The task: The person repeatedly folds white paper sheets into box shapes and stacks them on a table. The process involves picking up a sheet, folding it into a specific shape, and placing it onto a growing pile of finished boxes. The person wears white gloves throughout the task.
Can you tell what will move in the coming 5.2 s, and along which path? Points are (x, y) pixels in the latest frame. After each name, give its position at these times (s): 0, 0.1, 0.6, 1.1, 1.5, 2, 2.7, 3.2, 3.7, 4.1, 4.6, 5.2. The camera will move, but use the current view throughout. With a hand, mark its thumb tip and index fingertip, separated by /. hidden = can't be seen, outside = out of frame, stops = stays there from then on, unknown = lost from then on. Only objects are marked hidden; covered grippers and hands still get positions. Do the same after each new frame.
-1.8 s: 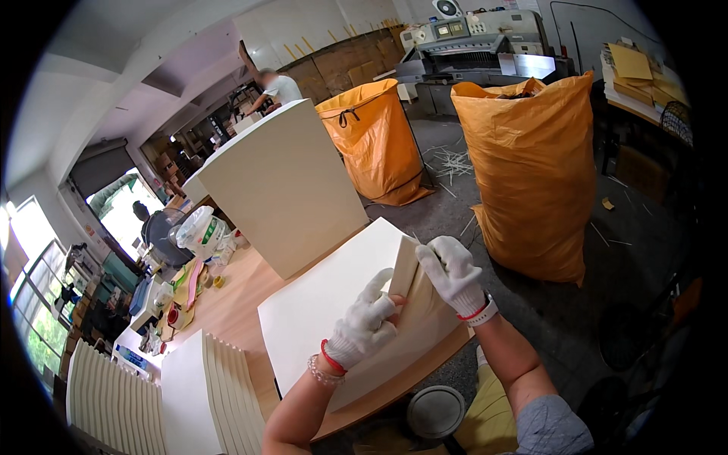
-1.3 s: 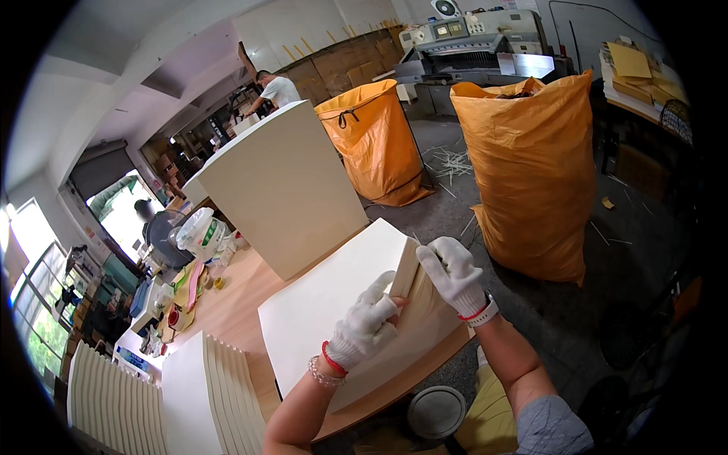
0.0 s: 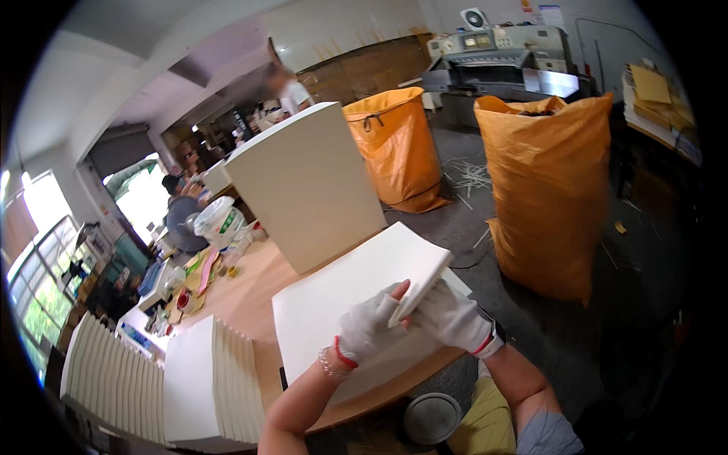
bundle of white paper sheets: (355, 284) (355, 286) (267, 253) (180, 298) (168, 280) (195, 372) (193, 381) (186, 375) stops
bundle of white paper sheets: hidden hidden (366, 296) (366, 296) (366, 296) (366, 296) (366, 296) (366, 296) (366, 296) (353, 297) stops
left hand: (406, 323)/(408, 284) (417, 322)/(412, 281) (259, 295)/(232, 263) (162, 321)/(142, 314) (193, 336)/(149, 322) (174, 426)/(167, 418) (177, 436)/(177, 430) (160, 437)/(151, 430) (286, 383)/(287, 375) (406, 324)/(405, 318) (402, 325)/(394, 314) (411, 332)/(411, 306)
right hand: (419, 313)/(413, 302) (420, 319)/(416, 310) (329, 378)/(326, 368) (309, 402)/(301, 378) (247, 386)/(236, 362) (211, 393)/(222, 379) (225, 432)/(229, 417) (249, 431)/(244, 418) (467, 278)/(480, 278) (414, 280)/(440, 275) (435, 268)/(431, 252) (437, 267)/(432, 253)

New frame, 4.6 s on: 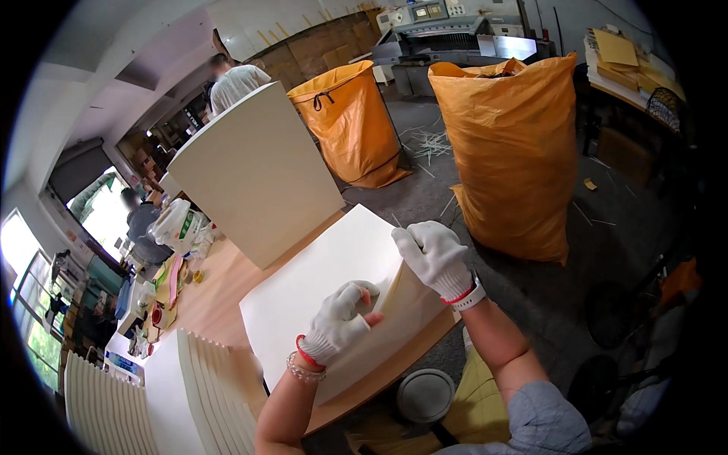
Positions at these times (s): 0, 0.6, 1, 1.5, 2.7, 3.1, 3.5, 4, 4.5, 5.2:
left hand: (374, 315)/(364, 305) (385, 322)/(380, 294) (378, 319)/(378, 294) (377, 317)/(380, 291) (381, 313)/(387, 284) (375, 315)/(387, 286) (370, 311)/(382, 288) (373, 310)/(380, 288) (376, 311)/(380, 290) (377, 312)/(386, 284)
right hand: (401, 249)/(394, 233) (403, 248)/(395, 234) (402, 247)/(397, 234) (401, 249)/(395, 238) (401, 248)/(392, 234) (401, 250)/(393, 238) (398, 251)/(394, 242) (399, 253)/(394, 241) (400, 250)/(395, 239) (399, 247)/(405, 245)

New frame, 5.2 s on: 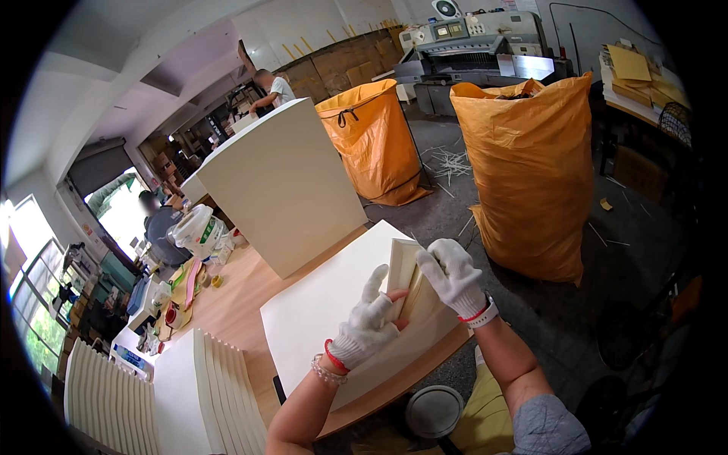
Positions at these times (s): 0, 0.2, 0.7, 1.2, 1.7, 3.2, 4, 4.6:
bundle of white paper sheets: (336, 296) (335, 296) (336, 295) (336, 295) (336, 296) (338, 295) (337, 299) (176, 323)
left hand: (396, 322)/(406, 296) (394, 324)/(406, 298) (389, 322)/(406, 296) (396, 322)/(405, 298) (402, 324)/(402, 304) (403, 324)/(401, 307) (398, 312)/(400, 286) (167, 350)/(141, 342)
right hand: (420, 260)/(426, 259) (420, 260)/(423, 258) (423, 264)/(416, 252) (424, 265)/(420, 253) (424, 262)/(422, 256) (423, 255)/(426, 258) (411, 313)/(406, 303) (311, 402)/(306, 387)

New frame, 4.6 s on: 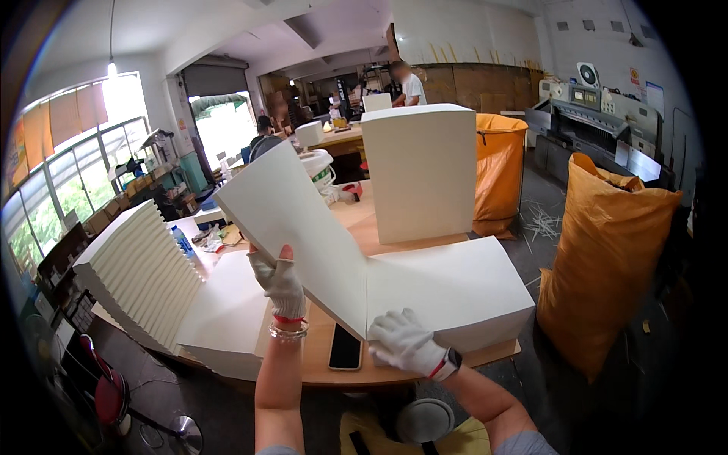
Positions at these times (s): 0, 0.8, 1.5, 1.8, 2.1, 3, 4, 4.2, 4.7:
bundle of white paper sheets: (298, 227) (246, 223) (240, 300) (242, 301) (241, 298) (253, 289) stops
bundle of white paper sheets: (448, 284) (448, 284) (448, 284) (448, 284) (448, 284) (435, 280) stops
left hand: (285, 243)/(257, 226) (302, 253)/(288, 215) (189, 346)/(190, 338) (187, 346)/(189, 339) (185, 342)/(183, 332) (475, 316)/(477, 310) (477, 316)/(483, 296) (473, 320)/(483, 303) (475, 317)/(485, 301)
right hand: (376, 347)/(381, 332) (290, 314)/(289, 294) (261, 357)/(270, 330) (262, 358)/(270, 332) (277, 361)/(280, 337) (514, 283)/(518, 283) (515, 276)/(519, 266) stops

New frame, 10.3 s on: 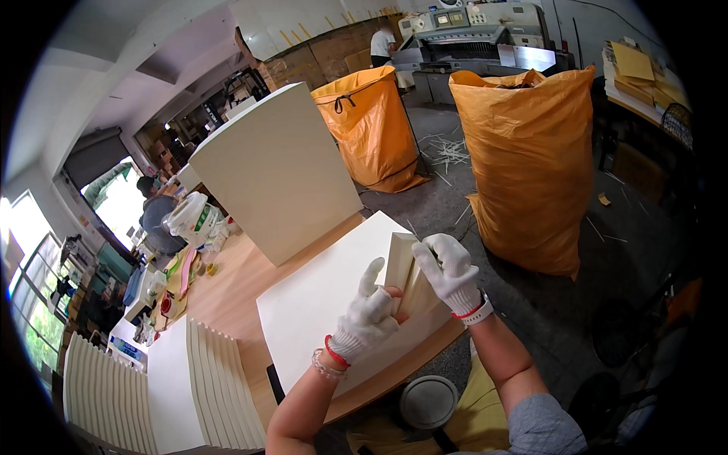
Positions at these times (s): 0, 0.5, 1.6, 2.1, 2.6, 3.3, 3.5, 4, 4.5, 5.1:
bundle of white paper sheets: (332, 287) (332, 287) (334, 286) (333, 286) (333, 289) (253, 264) (172, 304) (164, 306) (167, 305) (128, 323)
left hand: (398, 317)/(399, 293) (396, 317)/(401, 296) (392, 313)/(402, 294) (398, 316)/(400, 296) (391, 314)/(399, 288) (269, 302)/(240, 270) (189, 334)/(161, 321) (172, 327)/(148, 320) (158, 316)/(142, 309) (115, 326)/(103, 321)
right hand: (418, 251)/(421, 251) (419, 250)/(425, 251) (420, 252)/(427, 254) (423, 248)/(429, 253) (431, 258)/(434, 254) (408, 299)/(404, 286) (340, 356)/(337, 344) (307, 398)/(299, 381) (291, 338)/(296, 326) (271, 350)/(274, 328)

